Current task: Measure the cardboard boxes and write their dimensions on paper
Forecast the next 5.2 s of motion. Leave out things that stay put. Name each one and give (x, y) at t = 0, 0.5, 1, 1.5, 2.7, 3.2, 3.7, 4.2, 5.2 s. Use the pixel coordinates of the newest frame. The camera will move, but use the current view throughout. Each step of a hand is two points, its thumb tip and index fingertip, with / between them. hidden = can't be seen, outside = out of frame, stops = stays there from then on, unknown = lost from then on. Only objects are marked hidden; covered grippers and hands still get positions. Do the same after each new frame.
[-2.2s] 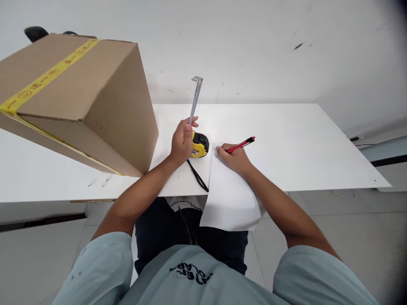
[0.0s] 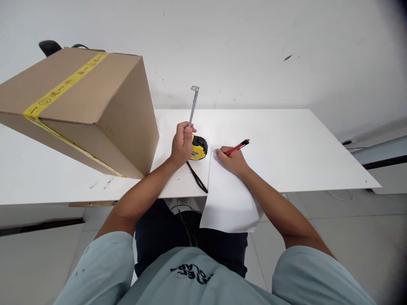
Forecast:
yellow and black tape measure: (198, 147) (200, 150) (201, 151) (202, 148) (199, 149) (200, 154) (200, 153) (201, 153) (197, 178)
red and black pen: (235, 148) (236, 149) (236, 149) (238, 148) (225, 140) (232, 142) stops
left hand: (188, 128)/(191, 128) (193, 130)/(195, 131) (198, 134)/(198, 135) (201, 134)/(195, 136) (200, 132)/(194, 141) (206, 138)/(202, 145) (205, 135)/(202, 143) (204, 140)/(201, 142) (277, 6)/outside
right hand: (214, 151)/(228, 159) (213, 151)/(228, 160) (213, 150)/(228, 160) (216, 149)/(229, 159) (236, 140)/(244, 131) (218, 127)/(205, 130) (207, 126)/(190, 136) (208, 134)/(192, 130) (206, 144)/(182, 149)

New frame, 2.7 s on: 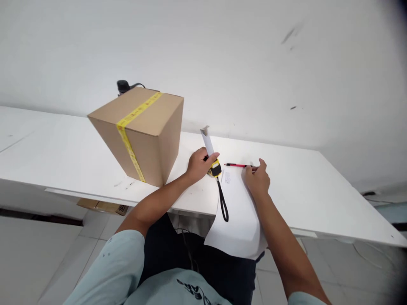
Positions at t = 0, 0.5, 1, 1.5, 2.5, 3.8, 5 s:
cardboard box with yellow tape: (141, 134) (141, 134) (141, 134) (141, 134) (141, 134) (141, 134) (164, 137)
yellow and black tape measure: (214, 168) (215, 172) (215, 172) (215, 172) (212, 191) (214, 185) (209, 186)
red and black pen: (238, 165) (247, 166) stops
left hand: (217, 153)/(211, 160) (223, 159)/(218, 165) (222, 156)/(218, 162) (220, 160)/(217, 162) (281, 86)/(287, 73) (224, 188)/(221, 178) (184, 157)/(164, 125)
right hand: (248, 167)/(258, 161) (234, 151)/(221, 153) (225, 149)/(207, 156) (225, 156)/(209, 151) (223, 164)/(198, 165) (226, 160)/(206, 174) (225, 161)/(206, 176)

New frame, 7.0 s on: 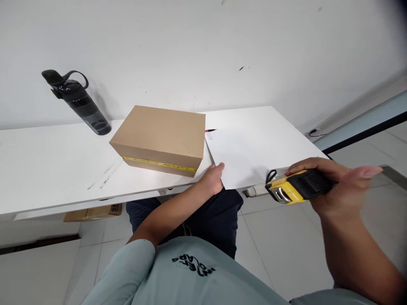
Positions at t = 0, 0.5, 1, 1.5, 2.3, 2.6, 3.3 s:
cardboard box with yellow tape: (162, 140) (162, 140) (170, 145) (156, 155) stops
yellow and black tape measure: (299, 186) (276, 191) (240, 186) (220, 191) (209, 183) (214, 188) (227, 150)
white sheet of paper: (237, 158) (227, 153) stops
left hand: (226, 160)/(229, 159) (139, 168)/(127, 149) (131, 166)/(125, 151) (203, 208)/(208, 199) (191, 200)/(202, 199) (186, 200)/(195, 204) (109, 175)/(114, 172)
right hand: (381, 167)/(291, 173) (284, 143)/(258, 179) (238, 156)/(229, 181) (200, 146)/(223, 176) (182, 152)/(218, 169) (199, 162)/(227, 174) (214, 139)/(236, 143)

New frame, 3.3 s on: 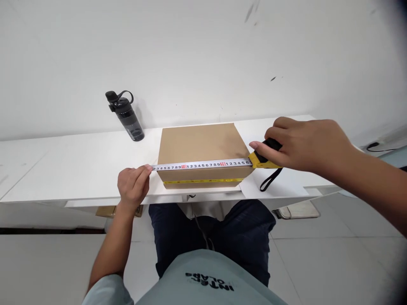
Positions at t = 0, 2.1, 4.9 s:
cardboard box with yellow tape: (201, 154) (201, 154) (206, 187)
yellow and black tape measure: (266, 155) (271, 158) (295, 168)
left hand: (147, 173)/(152, 170) (167, 183)/(156, 162) (193, 164)/(186, 133)

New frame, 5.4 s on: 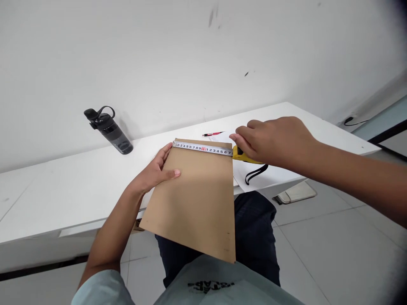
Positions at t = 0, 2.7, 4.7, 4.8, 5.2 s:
cardboard box with yellow tape: (195, 195) (214, 156) (182, 141) (182, 140) (178, 146)
yellow and black tape measure: (247, 152) (301, 196) (297, 161) (290, 154) (256, 122)
left hand: (181, 170)/(173, 141) (188, 201)/(167, 155) (179, 152)/(165, 120) (171, 149)/(161, 119) (133, 123)/(142, 108)
right hand: (234, 136)/(246, 142) (315, 125)/(236, 140) (305, 146)/(310, 105) unknown

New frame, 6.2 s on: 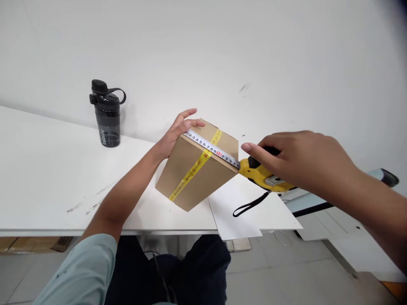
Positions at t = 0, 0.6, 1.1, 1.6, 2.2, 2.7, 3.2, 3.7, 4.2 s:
left hand: (195, 121)/(200, 115) (188, 114)/(194, 111) (190, 118)/(193, 121) (194, 124)/(195, 125) stops
right hand: (240, 145)/(260, 163) (240, 146)/(258, 165) (238, 150)/(258, 164) (234, 151)/(257, 164) (225, 153)/(257, 158) (231, 144)/(256, 154) (240, 143)/(261, 161) (246, 141)/(260, 163) (244, 140)/(259, 162)

